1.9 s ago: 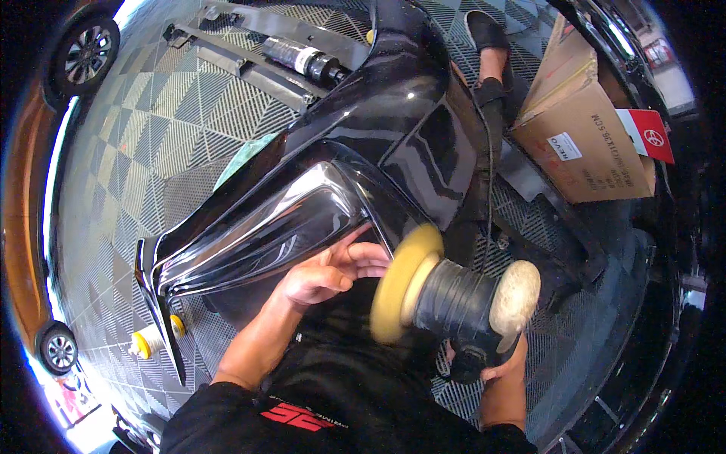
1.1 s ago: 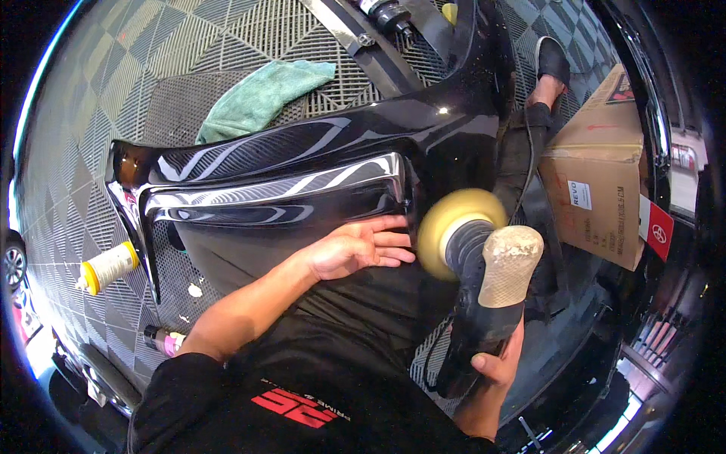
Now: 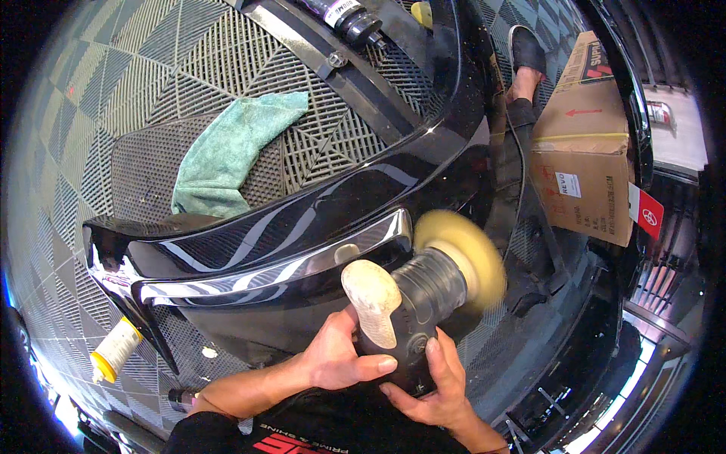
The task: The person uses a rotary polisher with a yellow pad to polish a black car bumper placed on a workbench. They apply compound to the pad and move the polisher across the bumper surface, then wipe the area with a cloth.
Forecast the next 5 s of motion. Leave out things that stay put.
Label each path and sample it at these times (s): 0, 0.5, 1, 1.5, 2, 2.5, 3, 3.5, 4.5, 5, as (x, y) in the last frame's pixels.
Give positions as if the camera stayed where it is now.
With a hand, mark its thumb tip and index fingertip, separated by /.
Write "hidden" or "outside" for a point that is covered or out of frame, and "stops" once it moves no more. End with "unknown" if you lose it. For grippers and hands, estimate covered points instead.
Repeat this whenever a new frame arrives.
black rotary polisher with yellow pad: (411, 301) (410, 291) (432, 301) (426, 297) (426, 309) (446, 311) (457, 310) (500, 270) (499, 258) (499, 260)
glossy black car bumper: (420, 182) (420, 182) (420, 182) (420, 182) (420, 182) (420, 182) (420, 182) (420, 182) (420, 182) (433, 126)
left hand: (391, 364)/(391, 306) (394, 354)/(393, 293) (411, 369)/(405, 309) (414, 364)/(405, 304) (409, 379)/(403, 320) (429, 391)/(420, 324) (443, 394)/(427, 313) (491, 378)/(472, 272) (473, 361)/(488, 281) (366, 114)/(344, 114)
right hand: (383, 388)/(427, 339) (385, 385)/(425, 330) (406, 392)/(443, 342) (409, 387)/(443, 335) (409, 397)/(440, 350) (420, 399)/(467, 344) (431, 396)/(486, 331) (511, 336)/(506, 268) (510, 323)/(484, 254) (508, 314)/(484, 256)

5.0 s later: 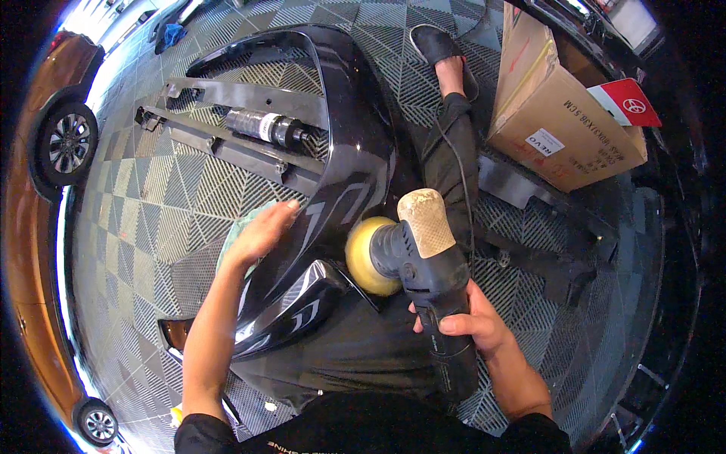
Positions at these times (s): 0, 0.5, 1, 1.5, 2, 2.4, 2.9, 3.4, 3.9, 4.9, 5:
black rotary polisher with yellow pad: (429, 275) (440, 270) (432, 264) (404, 298) (316, 323) (313, 333) (343, 288) (323, 291) (322, 212) (278, 287) (284, 253)
glossy black car bumper: (346, 187) (341, 193) (324, 209) (326, 233) (313, 215) (314, 227) (298, 265) (300, 228) (311, 261) (299, 259) (299, 259)
left hand: (294, 206)/(296, 207) (283, 224)/(293, 240) (256, 277)/(273, 266) (259, 302)/(278, 278) (227, 308)/(255, 285) (220, 290)/(254, 291) (234, 276)/(250, 293) (239, 293)/(249, 300) (233, 281)/(250, 290) (212, 234)/(212, 212) (225, 199)/(226, 181)
right hand: (445, 326)/(425, 275) (462, 319)/(435, 277) (458, 314)/(427, 273) (429, 359)/(413, 297) (338, 390)/(333, 288) (335, 393)/(325, 299) (352, 350)/(354, 271) (335, 343)/(334, 272) (325, 229)/(327, 202) (269, 319)/(261, 253) (281, 284)/(274, 233)

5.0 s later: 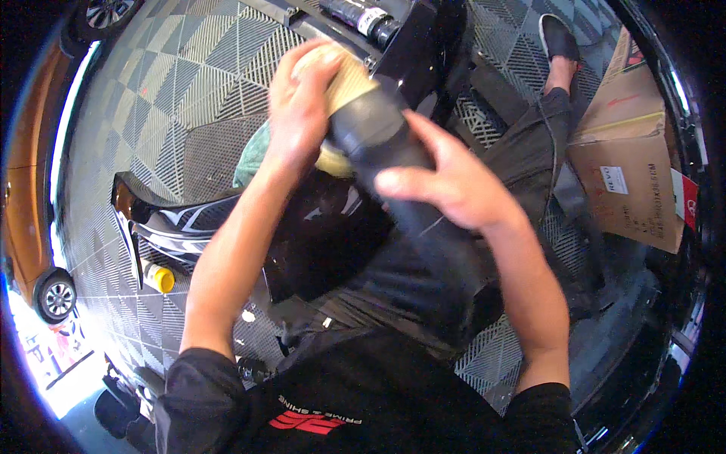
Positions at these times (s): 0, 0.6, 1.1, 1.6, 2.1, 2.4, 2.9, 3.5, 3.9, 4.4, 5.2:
black rotary polisher with yellow pad: (380, 148) (471, 150) (352, 260) (328, 278) (409, 160) (461, 134) (453, 206) (460, 194) (437, 232) (432, 242) (360, 297)
glossy black car bumper: (391, 119) (391, 119) (391, 119) (391, 119) (391, 119) (391, 119) (391, 119) (391, 119) (391, 119) (300, 195) (286, 182)
left hand: (327, 55)/(327, 40) (466, 62)/(450, 50) (301, 212)/(288, 168) (257, 252)/(256, 211) (390, 51)/(385, 47) (470, 37)/(460, 37) (504, 140)/(480, 127) (234, 298)/(242, 293) (245, 281)/(260, 277) (217, 269)/(269, 273) (197, 275)/(266, 258)
right hand: (381, 184)/(374, 120) (457, 183)/(465, 138) (364, 312)/(385, 227) (350, 336)/(360, 254) (406, 205)/(431, 143) (455, 155)/(457, 124) (442, 224)/(443, 208) (451, 234)/(449, 217) (429, 281)/(438, 239) (413, 311)/(438, 238) (367, 366)/(393, 269)

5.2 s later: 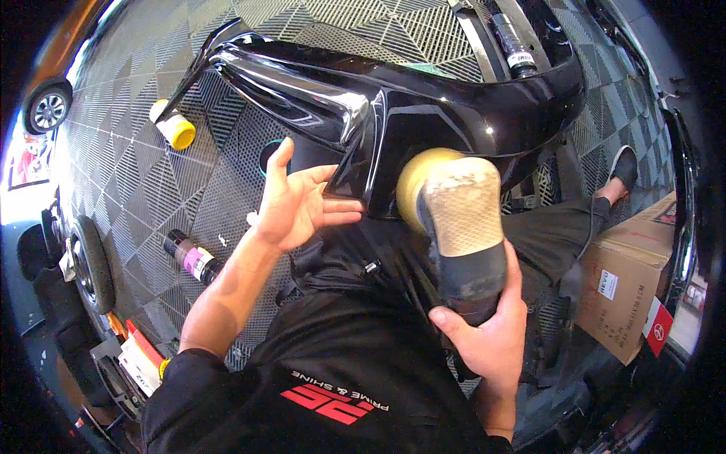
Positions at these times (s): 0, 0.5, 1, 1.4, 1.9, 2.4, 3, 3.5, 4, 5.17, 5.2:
black rotary polisher with yellow pad: (463, 244) (452, 254) (513, 247) (462, 266) (561, 214) (564, 212) (524, 218) (561, 220) (583, 272) (577, 294) (574, 300)
glossy black car bumper: (442, 119) (445, 127) (433, 128) (460, 123) (440, 130) (440, 122) (468, 114) (450, 123) (452, 143) (504, 143) (504, 143)
left hand: (279, 136)/(355, 169) (273, 137)/(354, 167) (257, 125)/(343, 159) (258, 126)/(339, 159) (249, 121)/(335, 159) (252, 122)/(331, 157) (250, 125)/(327, 161) (257, 126)/(332, 163) (285, 147)/(339, 177) (571, 332)/(567, 280) (565, 335)/(565, 285)
right hand: (433, 313)/(498, 236) (426, 319)/(489, 243) (470, 309)/(520, 249) (435, 329)/(489, 246) (537, 256)/(545, 224) (531, 254)/(551, 208) (486, 280)/(531, 211) (535, 256)/(546, 225) (578, 313)/(566, 278) (495, 326)/(555, 325) (489, 331)/(550, 328)

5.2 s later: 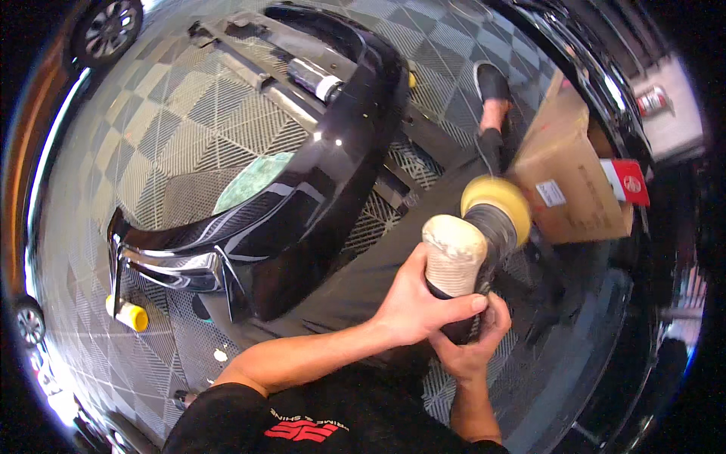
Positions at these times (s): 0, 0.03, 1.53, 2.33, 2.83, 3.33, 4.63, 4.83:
black rotary polisher with yellow pad: (471, 255) (472, 261) (514, 231) (516, 226) stops
glossy black car bumper: (318, 193) (318, 193) (318, 193) (318, 193) (314, 203) (325, 186) (287, 205) (268, 214)
left hand: (483, 297)/(457, 247) (478, 305)/(458, 253) (254, 228)/(287, 201) (145, 293)/(143, 296) (148, 287)/(172, 272) (144, 288)/(166, 273) (98, 210)/(114, 202) (90, 209)/(114, 206)
right hand: (424, 330)/(489, 286) (423, 337)/(487, 292) (497, 221)/(509, 239) (491, 170)/(506, 163) (416, 107)/(396, 123) (412, 100)/(386, 107) (448, 159)/(426, 165) (424, 170)/(405, 172)

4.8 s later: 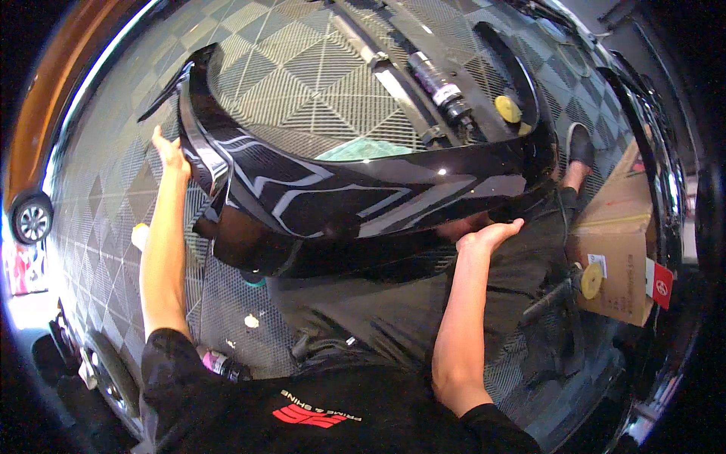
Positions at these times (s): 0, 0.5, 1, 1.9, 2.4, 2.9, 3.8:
glossy black car bumper: (369, 204) (369, 222) (380, 222) (360, 228) (350, 218) (344, 178) (365, 199)
left hand: (154, 127)/(180, 132) (156, 137)/(191, 145) (185, 264)/(210, 240) (162, 267)/(182, 240) (134, 249)/(147, 217) (132, 192)/(153, 190) (154, 222)/(170, 219)
right hand: (521, 218)/(497, 209) (495, 231)/(461, 204) (494, 235)/(467, 211) (506, 240)/(479, 213) (507, 240)/(478, 211) (489, 228)/(463, 207) (473, 250)/(446, 251)

